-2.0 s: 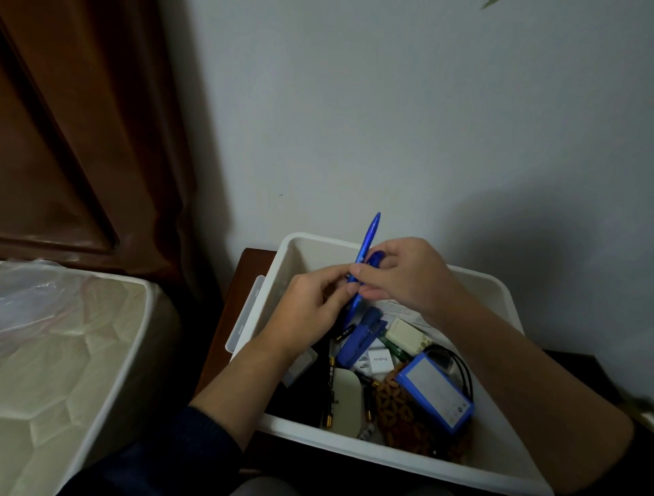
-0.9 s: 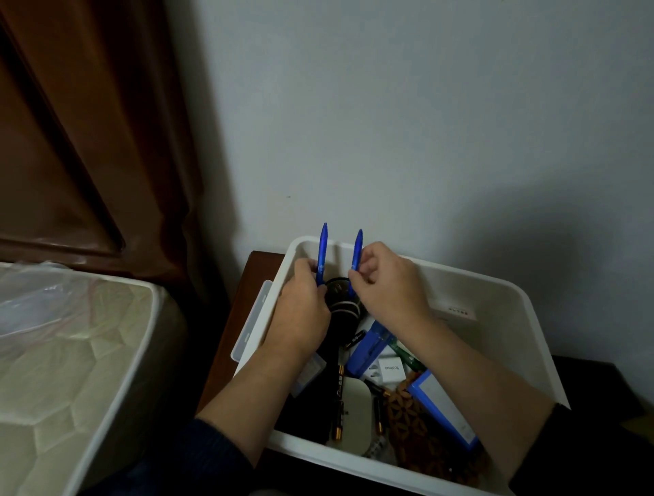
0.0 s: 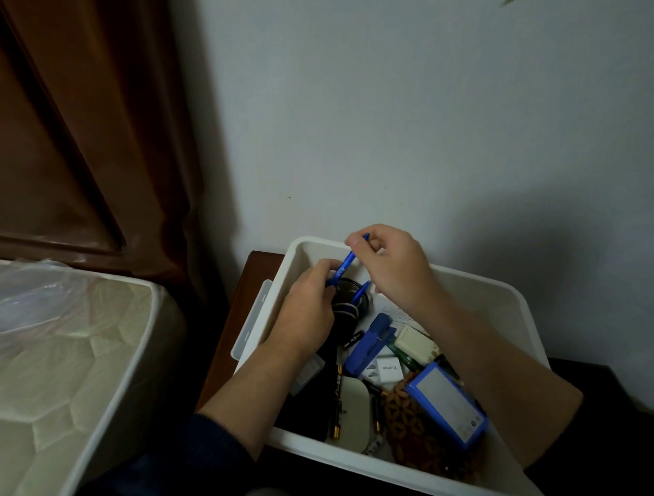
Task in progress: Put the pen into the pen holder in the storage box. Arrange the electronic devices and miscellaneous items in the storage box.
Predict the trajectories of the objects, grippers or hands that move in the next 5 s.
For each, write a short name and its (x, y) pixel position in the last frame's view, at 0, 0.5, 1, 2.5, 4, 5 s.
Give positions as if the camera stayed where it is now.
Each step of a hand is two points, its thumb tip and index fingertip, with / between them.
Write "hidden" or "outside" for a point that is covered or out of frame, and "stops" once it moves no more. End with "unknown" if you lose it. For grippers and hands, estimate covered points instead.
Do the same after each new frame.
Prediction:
blue ballpoint pen: (347, 261) (330, 286) (358, 296) stops
small clear plastic case: (308, 374) (308, 374) (308, 374) (321, 359) (308, 296) (297, 315)
black power bank: (307, 406) (307, 406) (307, 406) (307, 406) (323, 361) (304, 354)
left hand: (329, 287)/(342, 264) (313, 312)/(314, 271) (315, 329)/(310, 294) (319, 373)/(307, 331) (330, 419)/(316, 336) (333, 415)/(314, 364)
right hand: (353, 234)/(350, 243) (337, 274)/(339, 288) (351, 319)/(362, 338) (336, 396)/(339, 373) (313, 300)/(312, 281) (310, 312)/(310, 305)

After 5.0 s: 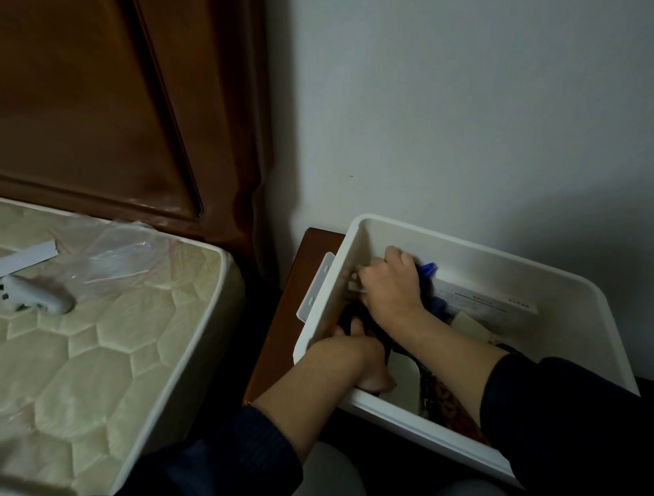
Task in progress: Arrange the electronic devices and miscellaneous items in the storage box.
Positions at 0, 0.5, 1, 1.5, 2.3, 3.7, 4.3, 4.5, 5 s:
black power bank: (360, 325) (374, 334) (375, 352) (389, 334) (345, 253) (365, 218) (354, 220) (353, 222) (352, 225)
pale green square power bank: (404, 382) (404, 382) (404, 382) (404, 382) (383, 375) (385, 273) (381, 273) stops
white and green medicine box: (482, 304) (482, 304) (482, 304) (482, 304) (482, 304) (482, 304) (482, 304) (487, 304) (529, 286)
left hand: (386, 384)/(367, 337) (380, 368)/(357, 313) (379, 352)/(351, 301) (384, 358)/(364, 313) (348, 259)/(324, 235) (378, 255)/(357, 249) (390, 270)/(340, 247) (388, 270)/(344, 253) (381, 272)/(338, 251)
right hand: (366, 288)/(367, 281) (400, 308)/(397, 304) (366, 346)/(374, 343) (402, 345)/(400, 325) (370, 383)/(364, 338) (393, 250)/(389, 240) (497, 313)/(498, 282) (497, 315)/(501, 298) (526, 295)/(544, 290)

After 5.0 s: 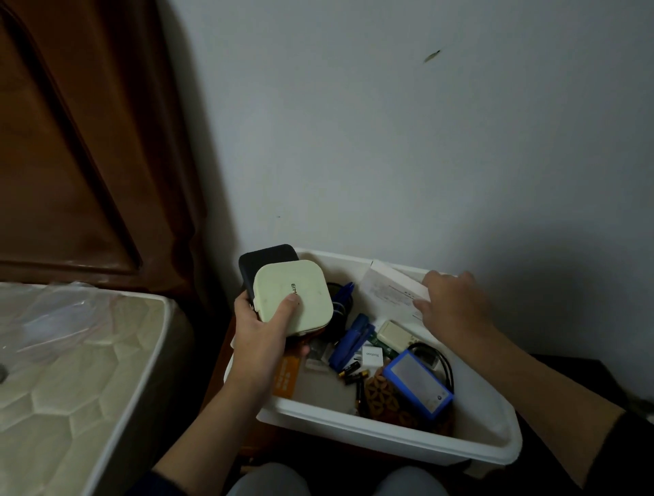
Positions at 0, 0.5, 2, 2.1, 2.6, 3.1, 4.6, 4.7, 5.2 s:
black power bank: (268, 260) (252, 266) (152, 304) (153, 304) hidden hidden (191, 276) stops
pale green square power bank: (292, 297) (276, 307) (163, 315) (162, 314) (167, 315) (172, 310) (233, 298) (229, 299) (227, 300)
white and green medicine box: (401, 289) (314, 245) (199, 293) (200, 292) (209, 295) (215, 295) (300, 345) (301, 346) (283, 346)
orange cardboard box: (288, 372) (288, 372) (272, 360) (272, 358) (266, 362) (269, 367) (265, 360) stops
left hand: (293, 296)/(259, 283) (265, 300)/(273, 297) (208, 312)/(200, 297) (207, 313)/(199, 296) (211, 316)/(201, 298) (215, 314)/(204, 297) (246, 306)/(233, 289) (243, 305)/(230, 289) (241, 305)/(229, 291)
right hand: (418, 297)/(431, 291) (351, 257)/(363, 243) (268, 372)/(281, 377) (264, 368)/(277, 375) (249, 361)/(259, 366) (271, 366)/(271, 362) (295, 346)/(303, 339) (294, 347)/(305, 346) (279, 354)/(279, 367)

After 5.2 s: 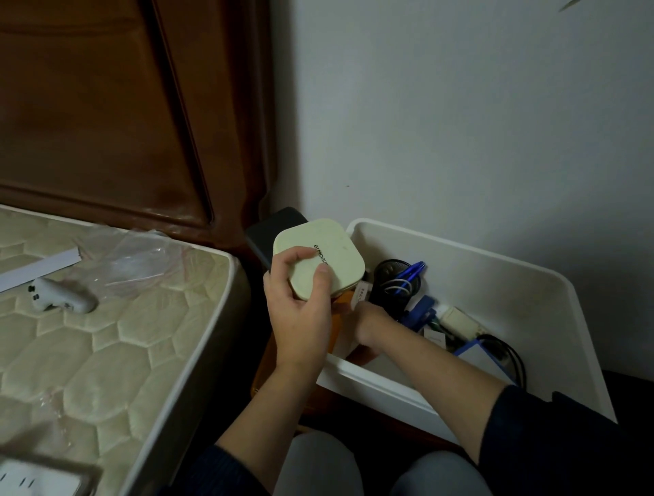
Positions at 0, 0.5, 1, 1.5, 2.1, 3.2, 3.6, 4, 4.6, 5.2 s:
black power bank: (274, 232) (281, 230) (327, 215) (398, 231) (356, 219) (348, 211) (350, 212) stops
pale green square power bank: (318, 259) (324, 260) (353, 258) (399, 276) (366, 258) (355, 250) (356, 252) (363, 256) stops
white and green medicine box: (353, 315) (353, 321) (351, 336) stops
blue stapler: (418, 314) (418, 314) (418, 314) (418, 314) (416, 322) (400, 347) (411, 337) (403, 356) (365, 339) (361, 351)
left hand: (323, 267)/(312, 251) (329, 269)/(314, 249) (352, 267)/(311, 224) (407, 272)/(376, 245) (373, 257)/(339, 235) (358, 248)/(330, 233) (359, 249)/(330, 233) (368, 254)/(337, 233) stops
right hand: (342, 323)/(340, 336) (336, 313)/(334, 333) (397, 237)/(374, 252) (415, 243)/(389, 256) (407, 349)/(387, 327) (417, 349)/(391, 343) (439, 334)/(407, 328) (418, 355)/(395, 357) (362, 359)/(344, 361) (380, 358)/(374, 317)

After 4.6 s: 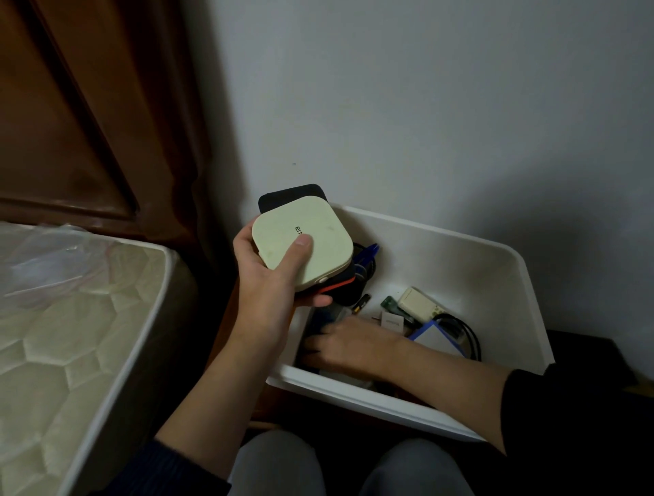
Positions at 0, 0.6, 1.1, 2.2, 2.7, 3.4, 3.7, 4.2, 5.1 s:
black power bank: (289, 196) (289, 196) (291, 196) (269, 187) stops
pale green square power bank: (302, 240) (303, 241) (303, 241) (280, 233) stops
small box of staples: (337, 332) (337, 332) (337, 332) (337, 332) (337, 332) (337, 332) (339, 323) stops
left hand: (307, 239)/(272, 220) (307, 240)/(271, 219) (309, 240)/(273, 218) (283, 232)/(253, 218) stops
right hand: (315, 353)/(297, 357) (336, 348)/(329, 305) (333, 329)/(334, 309) (340, 303)/(349, 299) (359, 344)/(351, 315) (358, 307)/(358, 308) (342, 336)/(347, 317) (353, 318)/(352, 302) (340, 324)/(340, 312)

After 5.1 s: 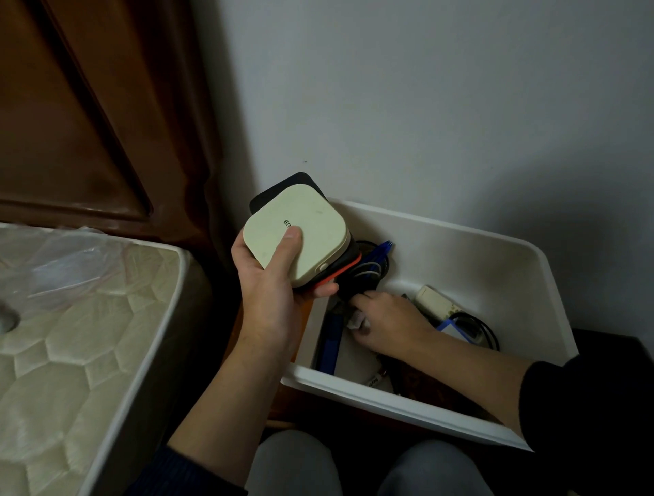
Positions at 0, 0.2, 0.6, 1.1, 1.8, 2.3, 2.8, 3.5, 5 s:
black power bank: (282, 185) (283, 185) (289, 188) (318, 203) stops
pale green square power bank: (295, 232) (295, 232) (303, 235) (330, 248) stops
cream rectangular adapter: (437, 304) (437, 304) (437, 304) (437, 304) (431, 298) (427, 295) (423, 293) (424, 288) (430, 292)
small white charger: hidden hidden hidden hidden (396, 328) (412, 325) stops
left hand: (298, 232)/(267, 217) (298, 232)/(267, 218) (305, 235)/(274, 218) (338, 248)/(298, 223) stops
right hand: (354, 323)/(354, 311) (356, 323)/(353, 309) (352, 318)/(353, 312) (382, 364)/(373, 310) (391, 300)/(388, 286) (432, 313)/(437, 293) (425, 307)/(428, 286) (424, 303)/(428, 280) (427, 320)/(443, 312)

